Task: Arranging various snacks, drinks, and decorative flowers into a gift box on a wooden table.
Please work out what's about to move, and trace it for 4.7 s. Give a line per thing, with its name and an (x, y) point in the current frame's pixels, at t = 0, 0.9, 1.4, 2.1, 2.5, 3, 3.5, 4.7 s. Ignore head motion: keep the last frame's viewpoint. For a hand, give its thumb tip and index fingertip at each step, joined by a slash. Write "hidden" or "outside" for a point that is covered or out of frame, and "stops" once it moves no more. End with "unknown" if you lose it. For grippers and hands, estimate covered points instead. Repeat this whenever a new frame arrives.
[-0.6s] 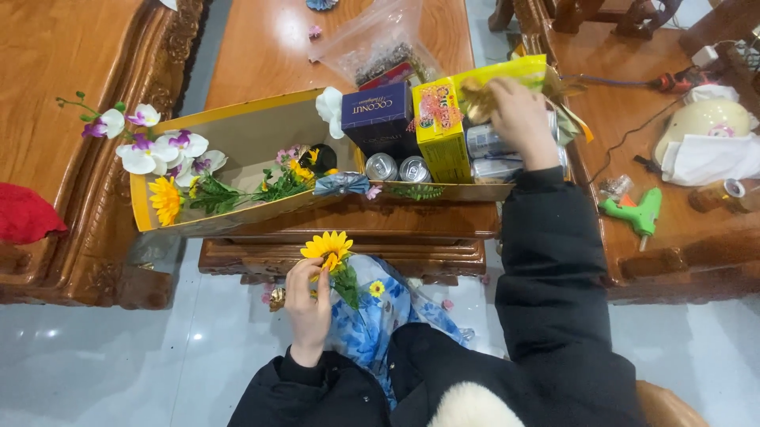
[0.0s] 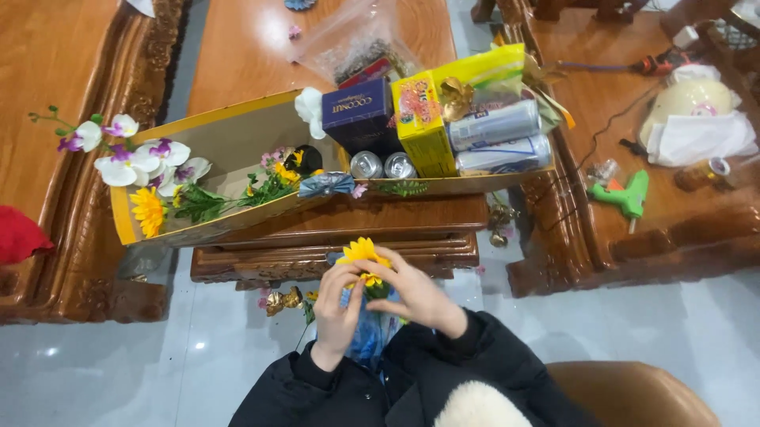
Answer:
artificial sunflower sprig: (366, 263) (476, 161) stops
artificial sunflower sprig: (156, 210) (156, 210) (156, 210) (158, 196) (134, 166) (362, 136) (380, 145) (380, 145)
artificial sunflower sprig: (281, 177) (281, 177) (281, 177) (281, 177) (281, 177) (281, 177) hidden (247, 111)
left hand: (365, 283)/(361, 277) (347, 290)/(346, 284) (345, 284)/(346, 283) (168, 219)/(144, 203) (155, 205)/(142, 184) (358, 144)/(359, 138) (273, 187)/(263, 158) (223, 220)/(201, 191)
right hand: (374, 305)/(361, 262) (457, 191)/(476, 153) (425, 237)/(445, 206) (423, 246)/(436, 207) (422, 247)/(435, 208) (425, 246)/(436, 209) (422, 247)/(435, 210) (407, 277)/(411, 249)

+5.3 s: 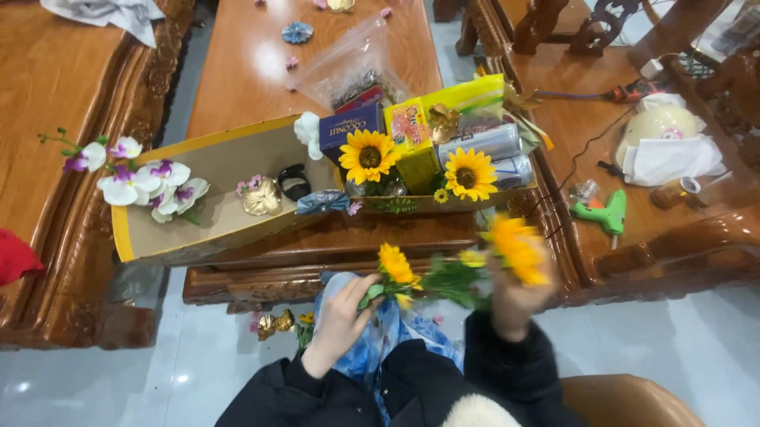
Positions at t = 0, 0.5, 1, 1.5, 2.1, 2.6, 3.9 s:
artificial sunflower sprig: (511, 251) (520, 59) (482, 82) (467, 91) stops
artificial sunflower sprig: (395, 272) (343, 273) (355, 277) (355, 277) (377, 296) (609, 244) (574, 170)
left hand: (375, 306)/(377, 274) (338, 304)/(331, 282) (346, 305)/(342, 283) (346, 308)/(342, 286) (369, 330)/(369, 306) (368, 327)/(365, 298) (342, 321)/(343, 305)
right hand: (494, 253)/(514, 239) (515, 79)/(529, 54) (474, 100)/(492, 78) (482, 129)/(514, 95) (379, 323)/(376, 290) (586, 249)/(614, 245) (412, 274)/(429, 235)

